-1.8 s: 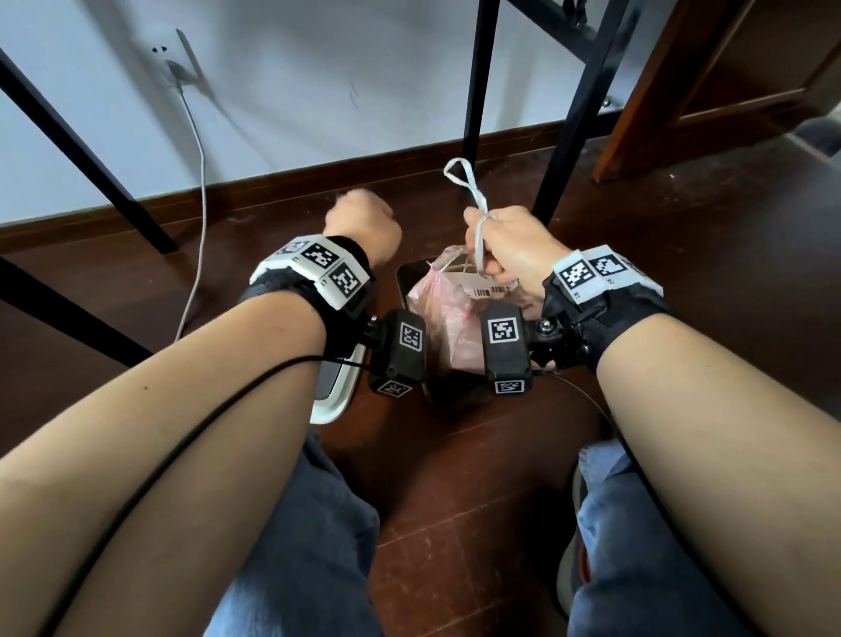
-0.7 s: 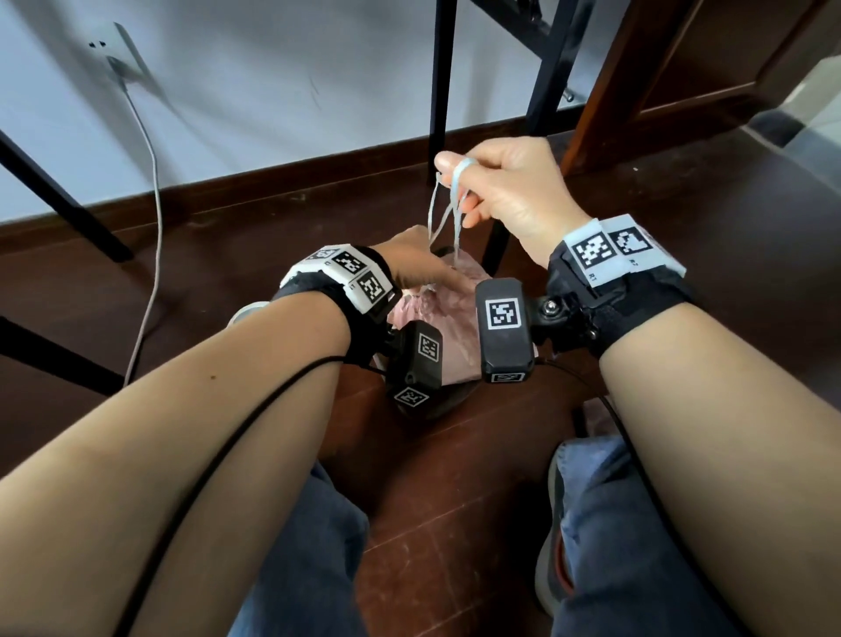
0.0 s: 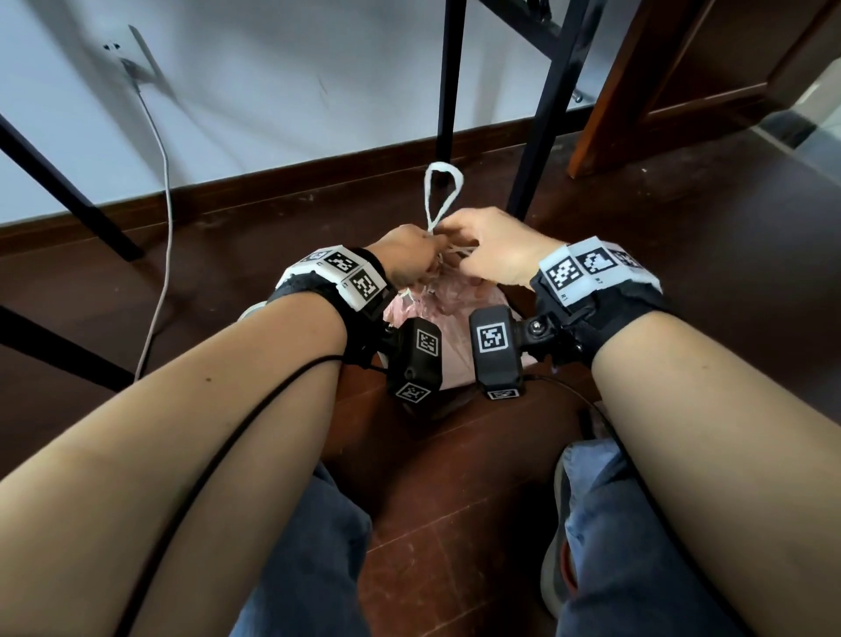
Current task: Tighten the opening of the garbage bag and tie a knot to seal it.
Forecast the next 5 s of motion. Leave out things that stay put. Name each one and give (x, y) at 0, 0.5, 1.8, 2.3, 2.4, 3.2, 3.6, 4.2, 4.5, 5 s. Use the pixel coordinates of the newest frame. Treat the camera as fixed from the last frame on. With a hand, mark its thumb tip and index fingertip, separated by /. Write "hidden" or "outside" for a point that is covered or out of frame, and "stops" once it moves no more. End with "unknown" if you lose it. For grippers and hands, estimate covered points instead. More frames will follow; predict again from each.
pink garbage bag with white drawstrings: (453, 322) (454, 322) (439, 333) (437, 331) (437, 331) (442, 323) (445, 323) stops
left hand: (445, 239)/(451, 264) (442, 254)/(449, 264) (425, 260)/(436, 261) (428, 255)/(436, 247) (426, 252)/(436, 244) (430, 252)/(446, 233) (438, 259)/(454, 232) (432, 270)/(440, 243) (430, 265)/(437, 250) (438, 257)/(444, 241)
right hand: (457, 263)/(433, 233) (454, 248)/(463, 261) (457, 266)/(427, 275) (457, 255)/(422, 244) (454, 254)/(421, 242) (445, 247)/(433, 231) (454, 252)/(423, 228) (480, 235)/(480, 232) (507, 219)/(503, 228) (446, 233)/(444, 249)

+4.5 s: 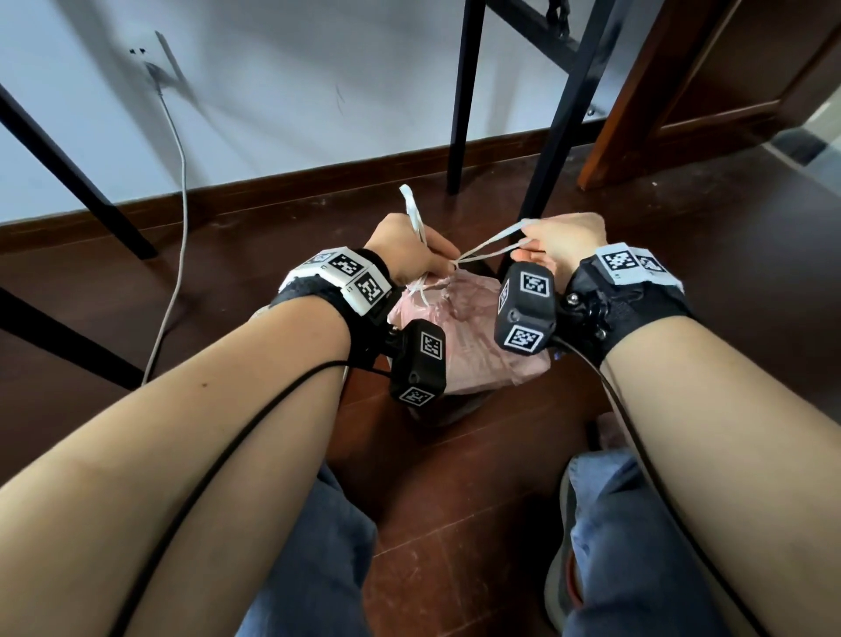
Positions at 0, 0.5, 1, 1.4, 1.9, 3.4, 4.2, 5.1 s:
left hand: (445, 272)/(452, 257) (453, 265)/(459, 249) (416, 252)/(408, 282) (389, 294)/(378, 310) (380, 220)/(380, 245) (439, 214)/(433, 234) (457, 292)/(429, 273) (464, 279)/(454, 288)
right hand: (522, 229)/(518, 237) (462, 241)/(459, 256) (498, 218)/(474, 234) (522, 240)/(497, 253) (514, 217)/(496, 234) (435, 262)/(442, 272) (480, 237)/(471, 239) (481, 226)/(462, 230)

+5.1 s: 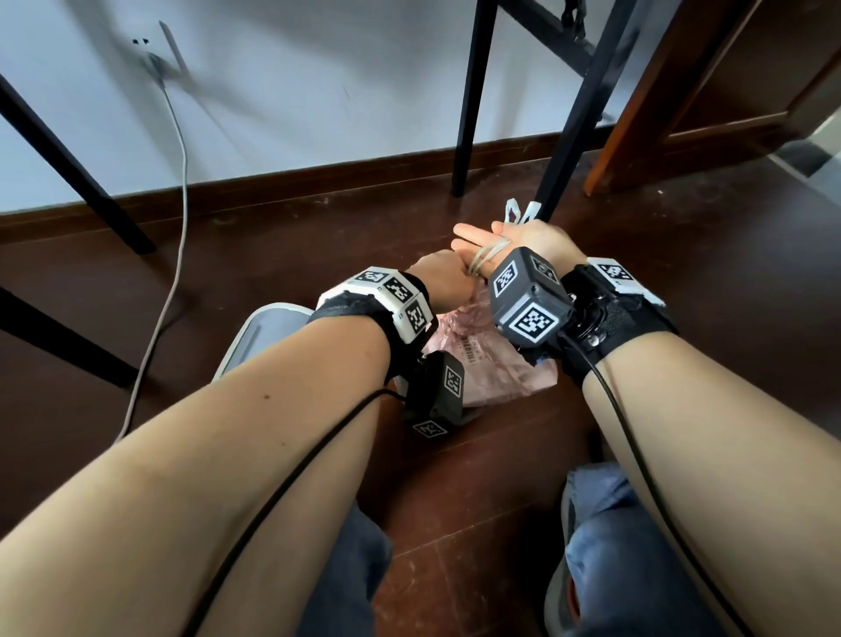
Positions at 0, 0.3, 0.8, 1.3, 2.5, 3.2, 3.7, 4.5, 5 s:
pink garbage bag with white drawstrings: (476, 352) (474, 350) (468, 338) (471, 338) (457, 341) (453, 346) (457, 345) stops
left hand: (473, 285)/(462, 295) (468, 280)/(457, 299) (456, 264)/(454, 279) (459, 279)/(455, 296) (446, 292)/(456, 277) (440, 270)/(443, 267) (438, 282)/(439, 279) (435, 293)/(445, 285) (422, 273)/(419, 290)
right hand: (492, 231)/(472, 234) (489, 214)/(469, 220) (470, 270)/(456, 267) (461, 275)/(473, 292) (453, 286)/(437, 278) (449, 278)/(438, 276) (446, 282)/(443, 284) (437, 281)/(443, 289) (443, 291)/(444, 295)

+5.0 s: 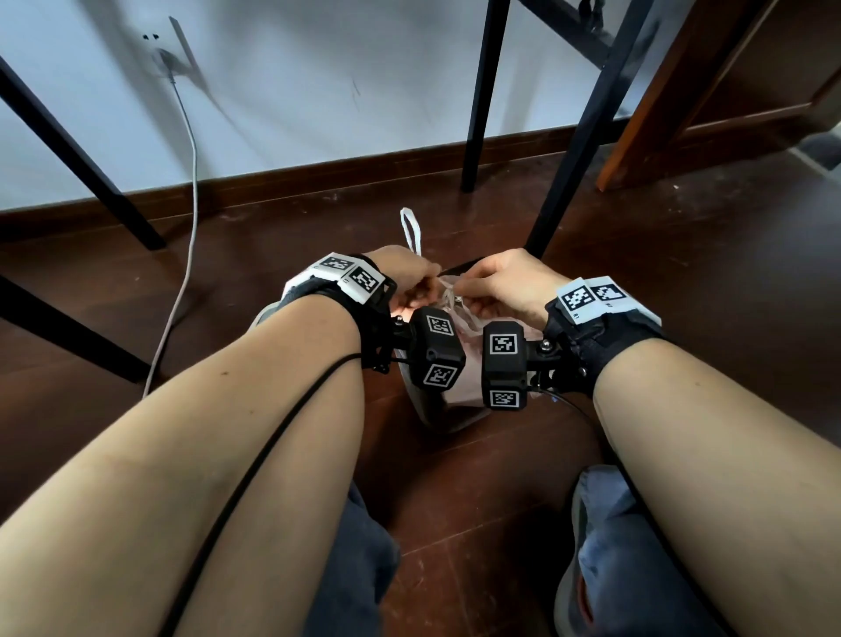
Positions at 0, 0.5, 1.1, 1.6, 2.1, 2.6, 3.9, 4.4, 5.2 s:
left hand: (434, 271)/(431, 289) (452, 294)/(461, 281) (460, 276)/(461, 280) (456, 284)/(462, 284) (457, 292)/(460, 279) (470, 287)/(473, 280) (468, 269)/(459, 270) (465, 273)/(464, 268) (455, 285)/(461, 280)
right hand: (455, 290)/(456, 294) (455, 286)/(458, 288) (457, 281)/(464, 285) (464, 291)/(463, 295) (463, 292)/(464, 296) (466, 290)/(464, 292) (478, 287)/(458, 283) (464, 285)/(461, 280) (466, 277)/(461, 275)

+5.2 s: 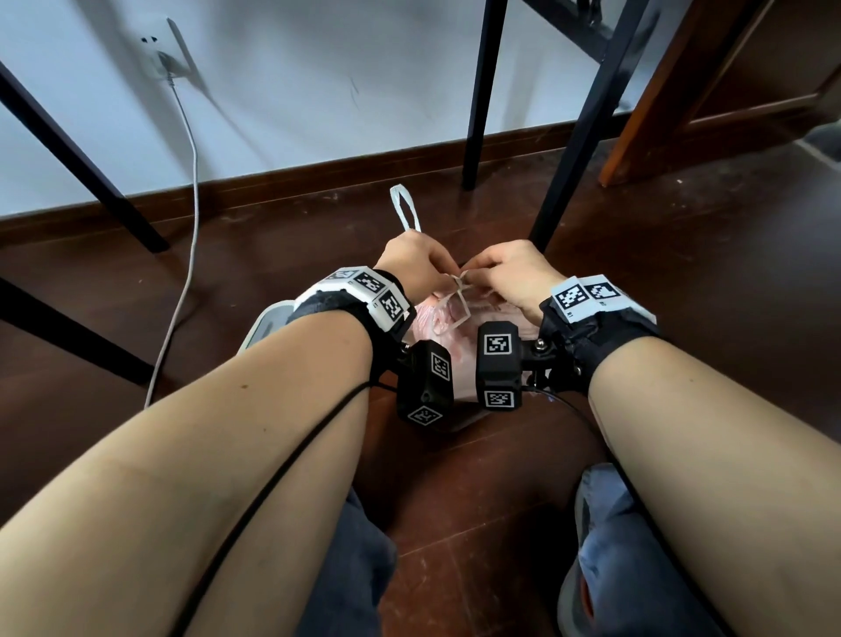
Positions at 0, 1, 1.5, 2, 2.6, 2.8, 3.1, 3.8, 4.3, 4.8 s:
right hand: (465, 276)/(459, 274) (467, 277)/(465, 286) (479, 286)/(477, 294) (474, 265)/(470, 274) (453, 273)/(457, 284) (467, 265)/(459, 276) (470, 260)/(458, 271) (486, 235)/(483, 255) (463, 232)/(473, 254) (466, 272)/(450, 277)

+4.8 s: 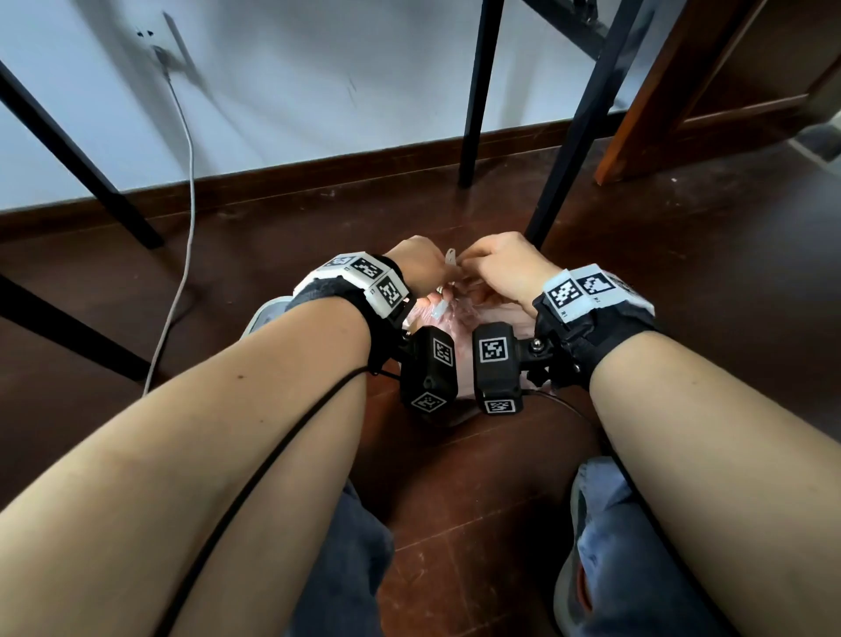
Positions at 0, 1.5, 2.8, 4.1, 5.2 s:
left hand: (464, 266)/(452, 291) (450, 281)/(445, 279) (452, 282)/(457, 277) (432, 276)/(434, 278) (439, 281)/(439, 281)
right hand: (464, 266)/(448, 271) (459, 277)/(436, 272) (461, 291)/(444, 284) (509, 273)/(496, 278) (454, 276)/(457, 287)

